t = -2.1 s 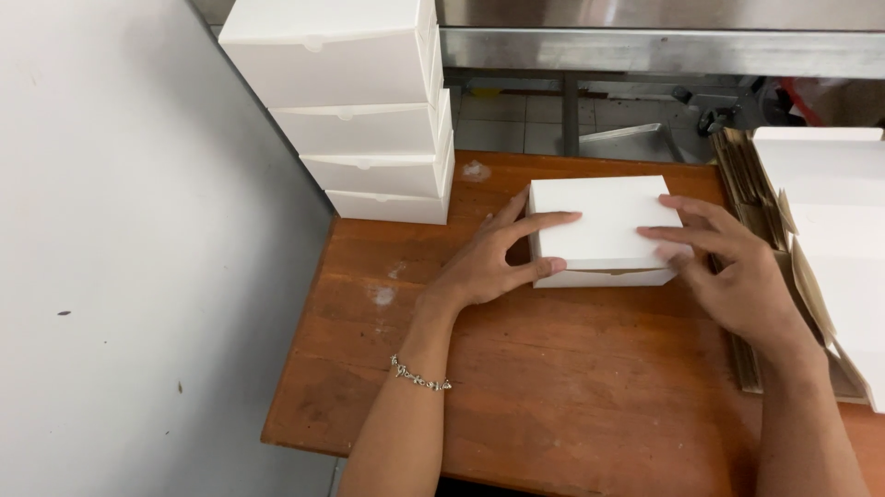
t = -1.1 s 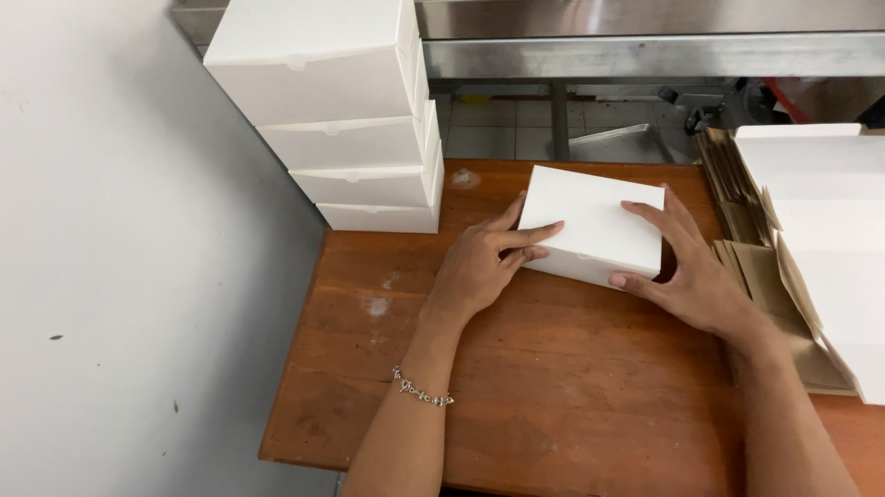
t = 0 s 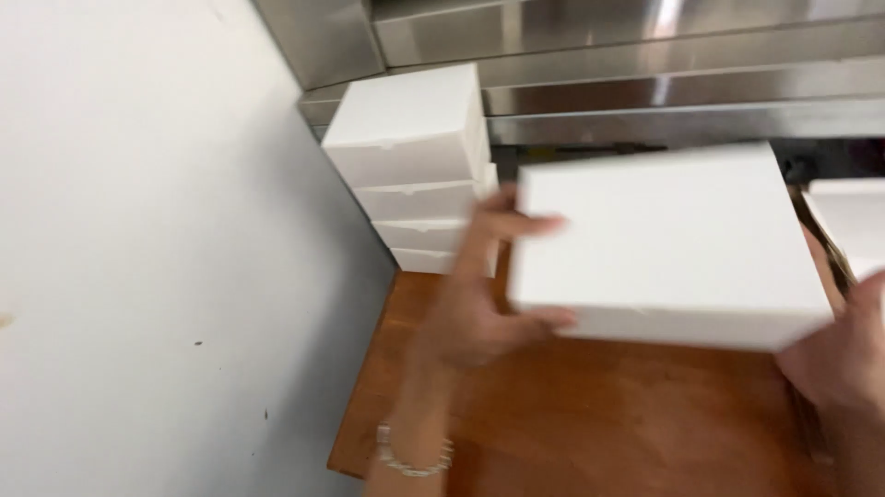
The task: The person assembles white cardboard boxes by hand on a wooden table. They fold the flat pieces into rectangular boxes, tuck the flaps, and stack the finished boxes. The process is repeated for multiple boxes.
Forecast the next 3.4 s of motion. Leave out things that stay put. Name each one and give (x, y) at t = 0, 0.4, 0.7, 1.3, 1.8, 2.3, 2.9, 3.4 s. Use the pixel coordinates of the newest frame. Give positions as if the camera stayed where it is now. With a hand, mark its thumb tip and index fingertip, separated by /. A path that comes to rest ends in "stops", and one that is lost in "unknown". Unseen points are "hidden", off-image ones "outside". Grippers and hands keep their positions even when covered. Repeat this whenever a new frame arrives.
white folded cardboard box: (664, 248) (382, 56) (371, 85) stops
white die-cut cardboard box blank: (855, 228) (855, 228) (855, 228) (855, 228) outside outside outside outside
left hand: (563, 312)/(545, 223) (333, 75)/(320, 35) (322, 100)/(319, 62) (280, 72)/(276, 47) (626, 325)/(631, 313) (619, 293)/(634, 284) (599, 304)/(614, 289) (598, 304)/(615, 293)
right hand: (875, 278)/(775, 221) (804, 273)/(712, 246) (841, 277)/(741, 248) (745, 304)/(721, 282) (876, 330)/outside outside/(883, 373) outside outside

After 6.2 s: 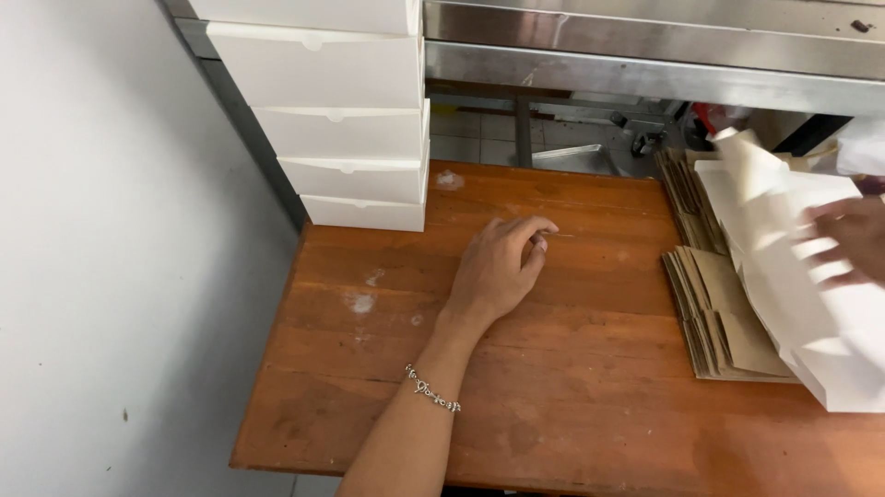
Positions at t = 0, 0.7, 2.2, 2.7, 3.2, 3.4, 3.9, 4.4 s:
white die-cut cardboard box blank: (802, 255) (802, 281) hidden hidden (608, 292) (591, 287) (580, 270) (582, 272)
left hand: (538, 243)/(552, 235) (537, 246)/(550, 239) (541, 254)/(556, 240) (546, 242)/(559, 231) (519, 203)/(507, 195) (518, 212)/(491, 188) (514, 196)/(498, 162) (609, 311)/(634, 305)
right hand: (830, 247)/(785, 228) (755, 300)/(740, 275) unknown

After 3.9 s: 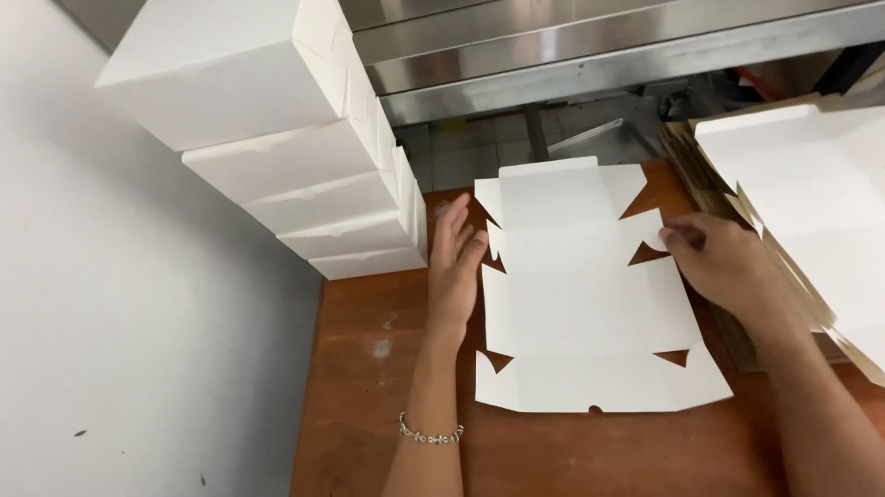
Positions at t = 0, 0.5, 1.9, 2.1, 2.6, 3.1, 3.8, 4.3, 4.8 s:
white die-cut cardboard box blank: (574, 287) (580, 286) (565, 281) (557, 279) (555, 283) (558, 278) (556, 271) stops
left hand: (483, 234)/(467, 200) (610, 326)/(635, 315) (605, 321)/(641, 304) (602, 309)/(622, 310) (620, 339)/(625, 315) (617, 356)/(622, 312) (626, 354)/(610, 303) (629, 350)/(614, 289) (629, 346)/(611, 281)
right hand: (673, 232)/(667, 230) (659, 236)/(652, 238) (661, 239)/(633, 214) (647, 228)/(629, 223) (644, 240)/(629, 228) (634, 238)/(625, 237) (624, 246)/(614, 252) (619, 257)/(602, 244) (622, 262)/(603, 239)

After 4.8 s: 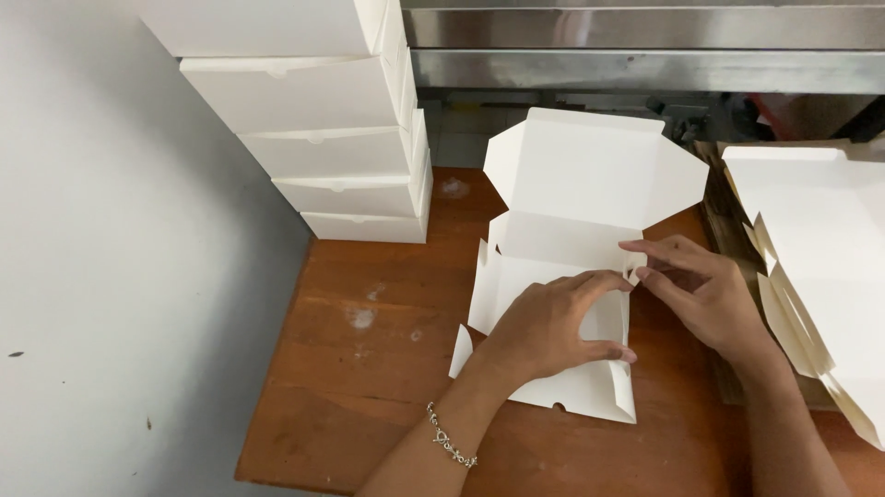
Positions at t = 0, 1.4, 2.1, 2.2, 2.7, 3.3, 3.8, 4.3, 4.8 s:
white die-cut cardboard box blank: (567, 265) (566, 256) (581, 207) (582, 206) (580, 206) (572, 204) (572, 205) (571, 202) (562, 203)
left hand: (634, 357)/(625, 287) (619, 338)/(639, 288) (553, 288)/(581, 275) (552, 286)/(584, 273) (554, 283)/(584, 270) (542, 282)/(555, 257) (547, 284)/(563, 274) (551, 282)/(566, 270) (560, 288)/(581, 267)
right hand: (640, 270)/(624, 243) (639, 260)/(624, 253) (641, 261)/(614, 241) (647, 257)/(612, 245) (635, 255)/(621, 254) (612, 255)/(594, 254) (618, 256)/(593, 251) (609, 264)/(583, 263) (630, 263)/(598, 240)

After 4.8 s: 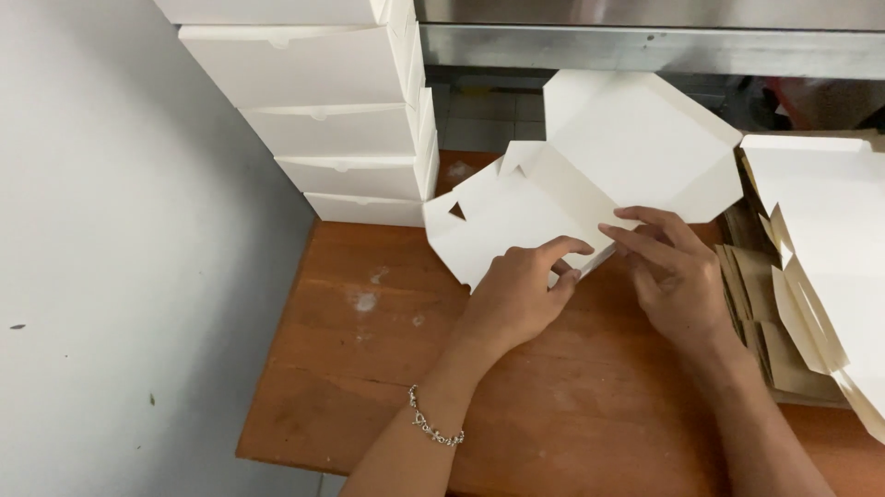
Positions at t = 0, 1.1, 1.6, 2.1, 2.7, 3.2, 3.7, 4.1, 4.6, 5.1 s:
white die-cut cardboard box blank: (570, 191) (559, 217) (567, 219) (567, 217) (566, 218) (568, 215) (578, 205) (593, 225) stops
left hand: (565, 277)/(587, 256) (577, 288)/(580, 306) (585, 301)/(590, 301) (594, 304)/(584, 311) (600, 306)/(586, 309) (593, 298)/(584, 311) (529, 230)/(537, 220) (498, 241)/(521, 247) (496, 258)/(540, 258) (490, 259)/(544, 257)
right hand: (638, 254)/(606, 229) (620, 318)/(646, 344) (620, 301)/(657, 320) (624, 298)/(647, 336) (618, 276)/(615, 329) (603, 291)/(617, 338) (642, 267)/(648, 309) (698, 235)/(715, 251) (697, 241)/(690, 236) (685, 235)/(670, 196)

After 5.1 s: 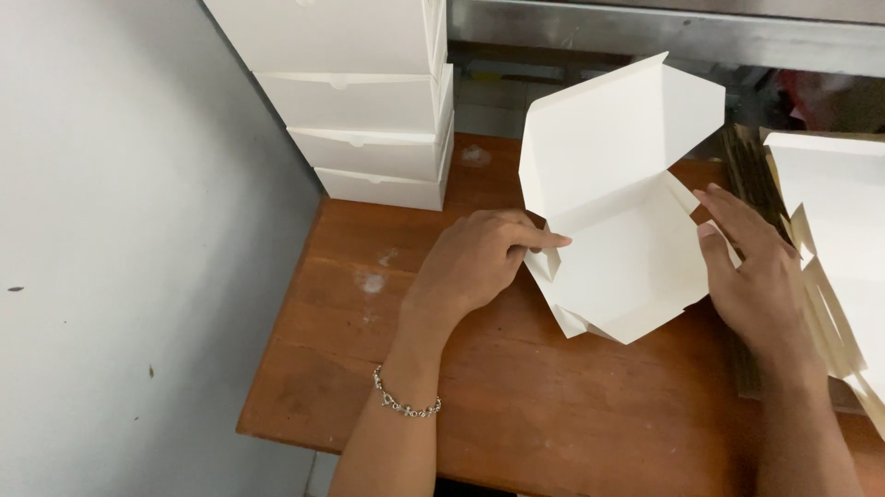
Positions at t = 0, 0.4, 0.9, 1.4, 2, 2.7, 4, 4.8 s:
white die-cut cardboard box blank: (618, 214) (619, 214) (620, 209) (620, 198) (623, 202) (638, 199) (631, 191) (622, 187)
left hand: (510, 244)/(565, 245) (510, 245)/(567, 241) (540, 271)/(579, 243) (584, 253)/(564, 230) (540, 245)/(574, 233) (596, 255)/(587, 254) (577, 243)/(574, 246) (584, 251)/(576, 254)
right hand: (714, 229)/(700, 188) (709, 231)/(691, 199) (682, 246)/(680, 206) (618, 295)/(614, 296) (657, 304)/(648, 301) (671, 308)/(668, 296) (674, 251)/(678, 253) (637, 272)/(639, 258)

